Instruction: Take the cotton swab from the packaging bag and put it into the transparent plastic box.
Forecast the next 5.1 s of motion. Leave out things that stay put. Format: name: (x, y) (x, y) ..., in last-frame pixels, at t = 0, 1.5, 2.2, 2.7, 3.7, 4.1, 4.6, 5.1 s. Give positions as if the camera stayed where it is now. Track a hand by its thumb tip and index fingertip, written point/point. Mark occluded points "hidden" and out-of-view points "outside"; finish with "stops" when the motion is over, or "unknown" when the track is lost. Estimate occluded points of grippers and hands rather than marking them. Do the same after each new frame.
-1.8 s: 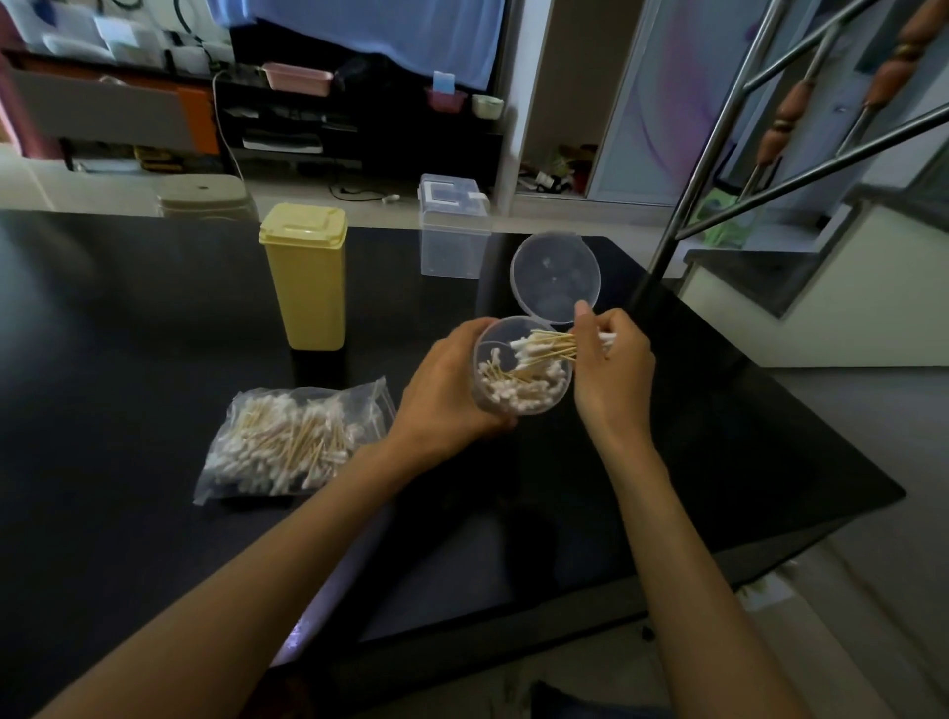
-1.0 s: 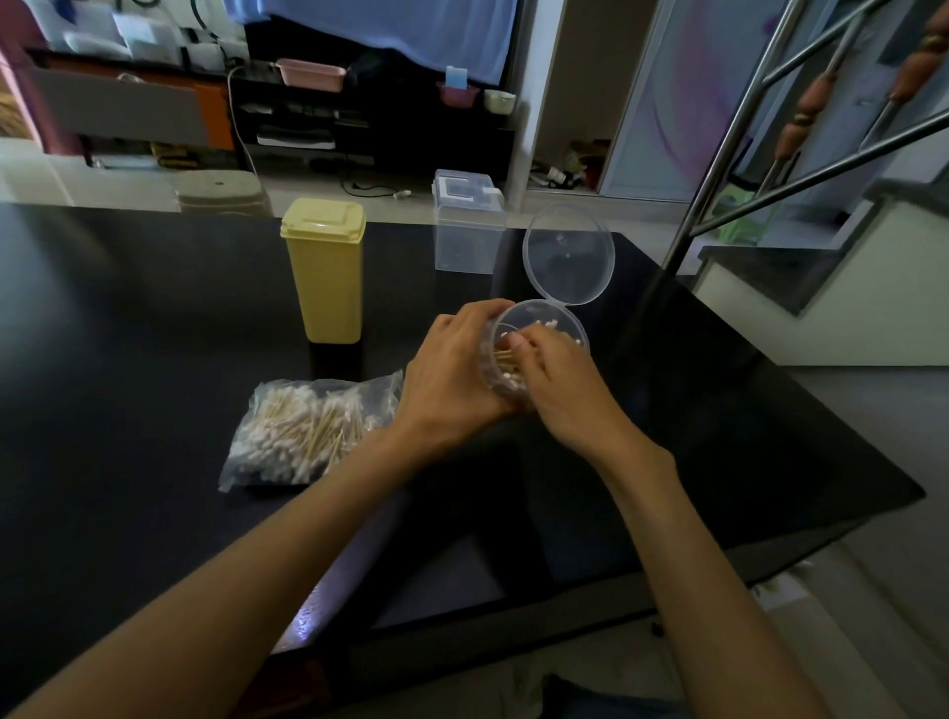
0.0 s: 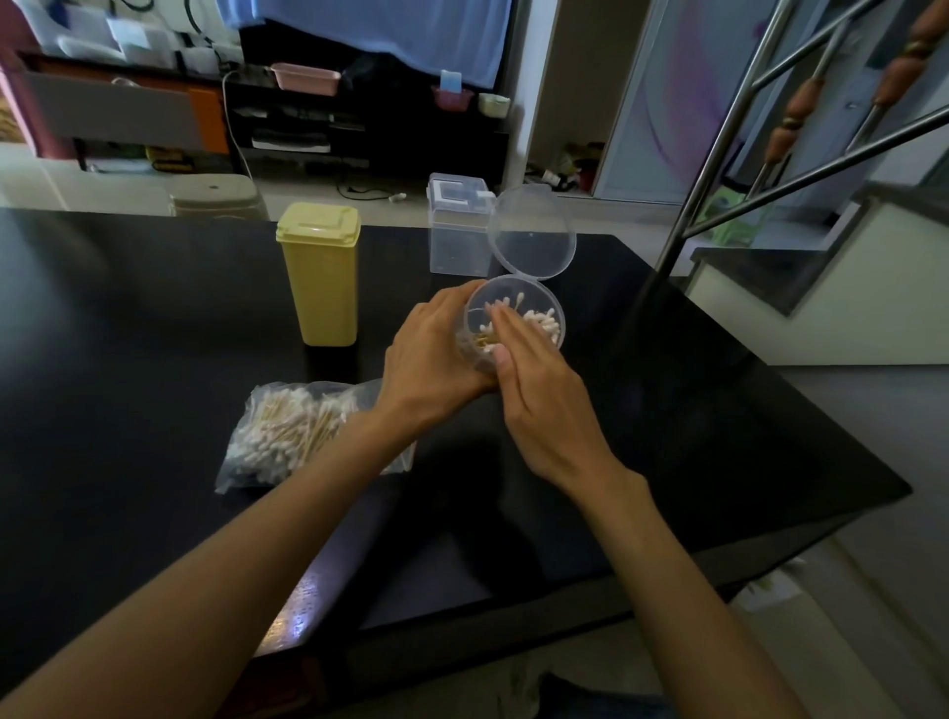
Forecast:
round clear plastic box with hinged lid: (512, 323) (492, 393) stops
clear zip bag of cotton swabs: (297, 431) (297, 431) (276, 468) (281, 493) (295, 488) (306, 468) (304, 461) (324, 450)
left hand: (523, 365)/(488, 281) (411, 377)/(415, 316) (347, 475)/(352, 413) (313, 522)/(359, 435) (332, 522)/(357, 413) (344, 500)/(361, 403) (346, 488)/(356, 397) (364, 483)/(369, 391)
right hand: (497, 350)/(497, 303) (512, 341)/(508, 327) (438, 435)/(419, 435) (370, 516)/(382, 476) (410, 479)/(392, 454) (410, 421)/(410, 460) (407, 470)/(406, 462) (400, 434)/(406, 419)

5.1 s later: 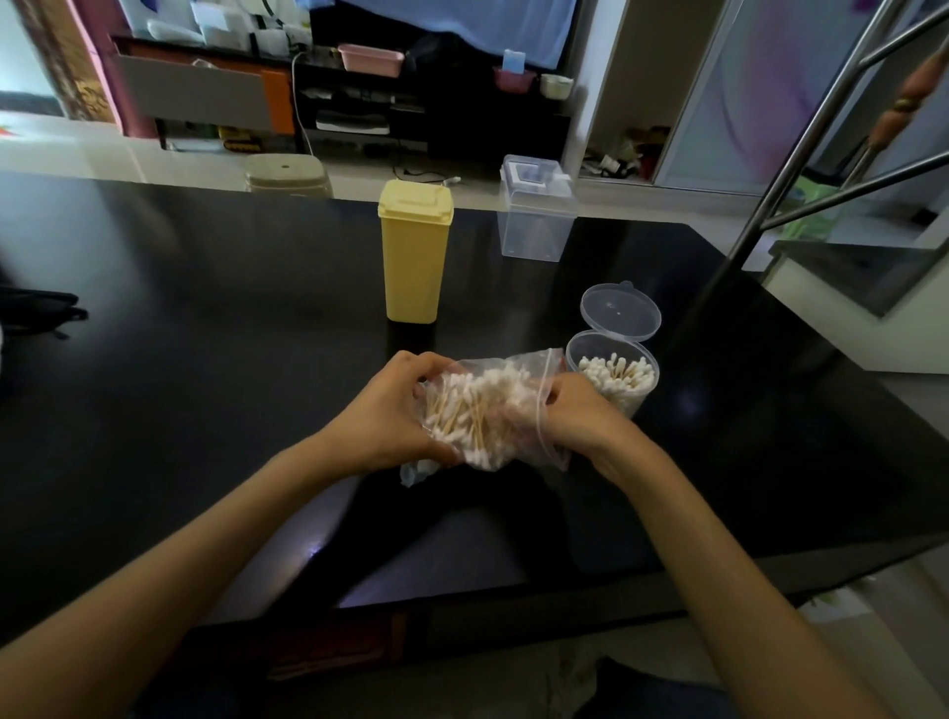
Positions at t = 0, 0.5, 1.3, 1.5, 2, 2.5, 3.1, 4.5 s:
clear zip bag of cotton swabs: (482, 415) (482, 421) (446, 461) (444, 465) (441, 463) (431, 463) (429, 457) (419, 443)
bunch of cotton swabs: (517, 400) (514, 405) (504, 421) (507, 425) (514, 420) (510, 417) (524, 411) (568, 355)
left hand: (460, 455)/(467, 368) (487, 470)/(466, 376) (495, 431)/(491, 421) (494, 435)/(484, 432) (495, 437)/(501, 392) (472, 425)/(491, 397) (460, 418)/(480, 388) (431, 400)/(469, 369)
right hand: (494, 411)/(495, 397) (512, 416)/(511, 421) (483, 438)/(490, 446) (485, 447)/(496, 448) (491, 442)/(489, 433) (499, 425)/(492, 420) (515, 412)/(506, 410) (582, 342)/(573, 341)

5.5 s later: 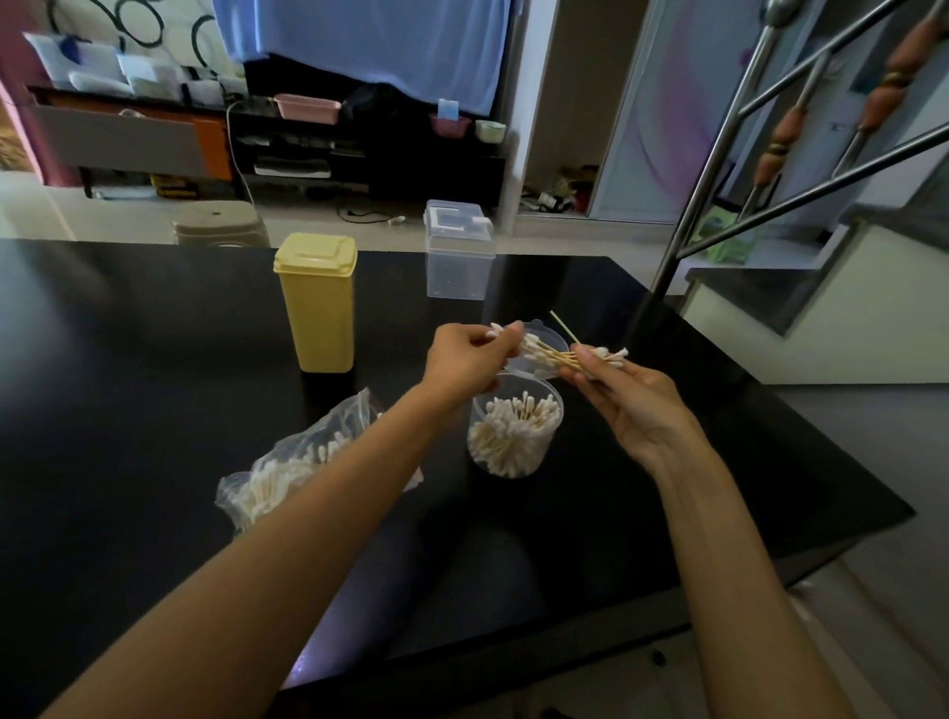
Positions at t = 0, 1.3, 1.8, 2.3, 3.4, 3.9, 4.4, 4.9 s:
bunch of cotton swabs: (556, 353) (551, 364) (545, 351) (536, 353) (541, 332) (546, 349) (562, 354) (589, 365)
left hand: (519, 323)/(521, 352) (537, 348)/(547, 377) (535, 311)/(554, 360) (526, 332)/(542, 351) (524, 303)/(547, 324) (541, 320)/(561, 341) (550, 329)/(569, 341) (498, 458)/(473, 391)
right hand: (576, 347)/(568, 348) (554, 357)/(545, 355) (544, 343)/(538, 346) (548, 344)/(533, 341) (590, 342)/(526, 363) (588, 311)/(547, 338) (594, 324)/(576, 349) (610, 349)/(613, 366)

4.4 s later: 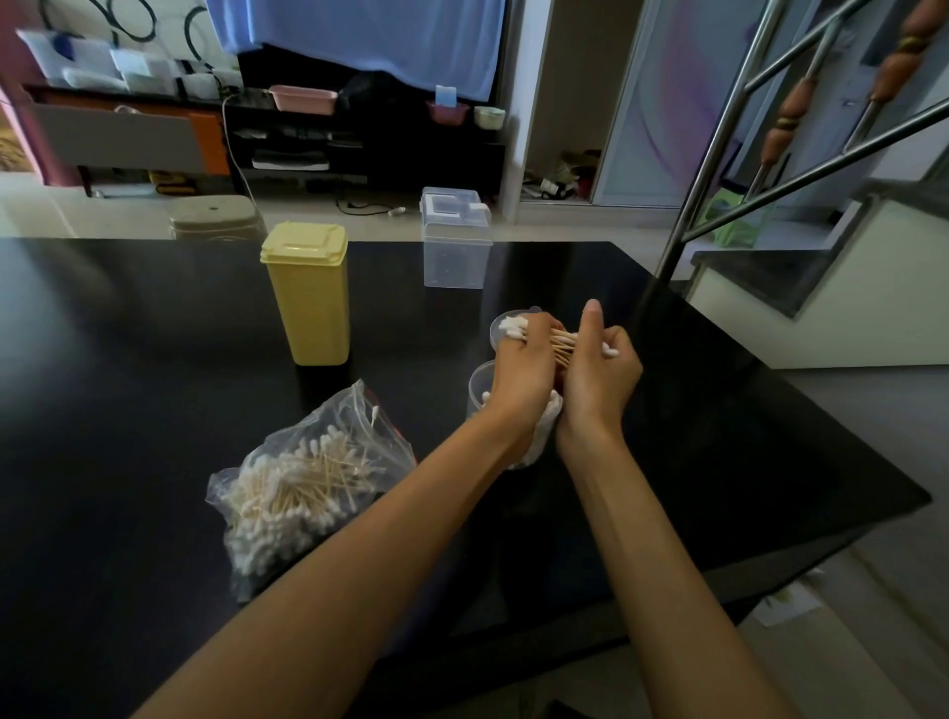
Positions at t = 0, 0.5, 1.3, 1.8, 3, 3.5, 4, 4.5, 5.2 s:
round clear plastic box with hinged lid: (534, 428) (515, 416) (534, 384) (531, 351) (523, 350) (528, 380) (519, 387) (532, 392) (541, 431)
bunch of cotton swabs: (559, 340) (588, 351) (554, 360) (522, 362) hidden hidden hidden hidden hidden
left hand: (546, 314)/(567, 326) (496, 449)/(470, 381) (567, 425)/(527, 332) (561, 385)/(533, 313) (552, 402)/(498, 315) (553, 426)/(509, 333) (560, 432)/(525, 339) (560, 447)/(514, 354) (529, 463)/(494, 362)
right hand: (592, 307)/(574, 334) (610, 333)/(612, 351) (584, 306)/(581, 345) (560, 310)/(528, 330) (495, 343)/(504, 329) (552, 339)/(568, 337) (518, 370)/(516, 343) (557, 384)/(549, 378) (574, 376)/(568, 391)

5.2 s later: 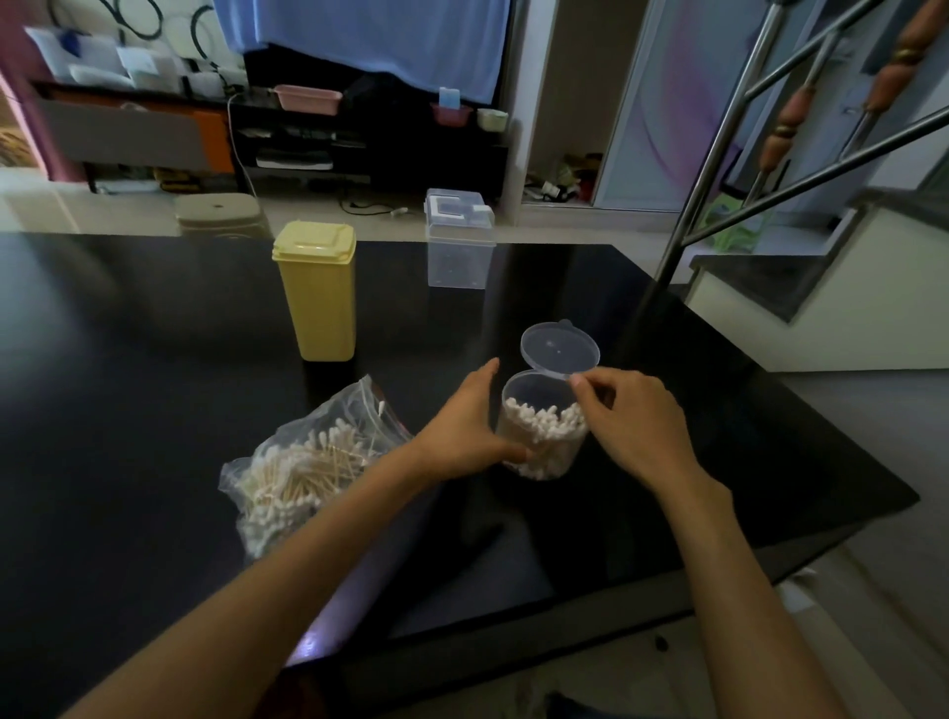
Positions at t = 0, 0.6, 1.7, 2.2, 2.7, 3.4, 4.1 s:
clear zip bag of cotton swabs: (308, 467) (335, 475) (365, 476) (380, 457) (386, 477) (382, 464) (385, 475)
bunch of cotton swabs: hidden hidden hidden hidden hidden (435, 442) (430, 474)
left hand: (529, 457)/(497, 359) (351, 474)/(339, 428) (366, 479)/(359, 405) (380, 464)/(373, 403) (400, 521)/(397, 417) (392, 488)/(367, 412) (405, 517)/(391, 404)
right hand: (573, 374)/(568, 388) (387, 463)/(395, 453) (443, 498)/(421, 496) (418, 439)/(421, 437) (416, 467)/(436, 449) (426, 467)/(426, 435) (419, 469)/(405, 456)

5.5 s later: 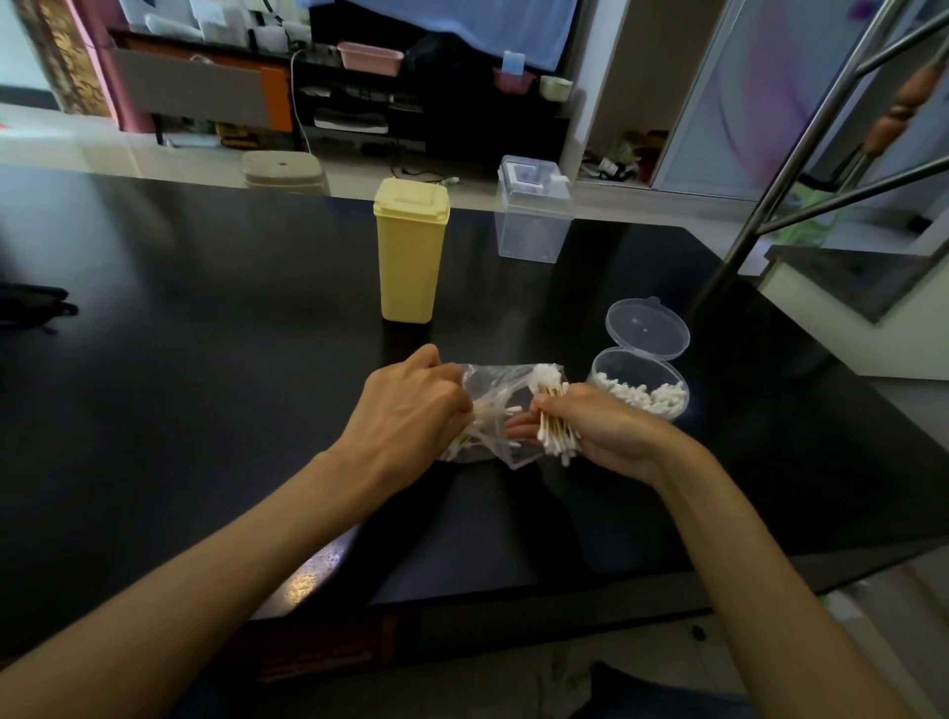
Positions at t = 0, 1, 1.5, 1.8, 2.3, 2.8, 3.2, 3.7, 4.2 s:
round clear plastic box with hinged lid: (639, 388) (639, 388) (639, 388) (639, 388) (639, 388) (639, 388) (639, 388) (639, 388) (657, 406)
clear zip bag of cotton swabs: (485, 414) (511, 389) stops
bunch of cotton swabs: (553, 414) (601, 351) (675, 352) (683, 354) (687, 359) (687, 335) (701, 331) (729, 344) (720, 355)
left hand: (471, 417)/(458, 420) (527, 307)/(511, 322) (678, 283)/(643, 343) (723, 323)/(681, 360) (693, 325)/(680, 340) (677, 293)/(676, 311) (692, 289)/(695, 311) (650, 285)/(646, 297) (634, 444)/(621, 359)
right hand: (535, 401)/(512, 422) (577, 336)/(565, 357) (645, 400)/(646, 319) (646, 397)/(650, 314) (653, 395)/(649, 331) (727, 292)/(677, 322) (711, 286)/(708, 318) (741, 323)/(749, 337) (726, 333)/(739, 349)

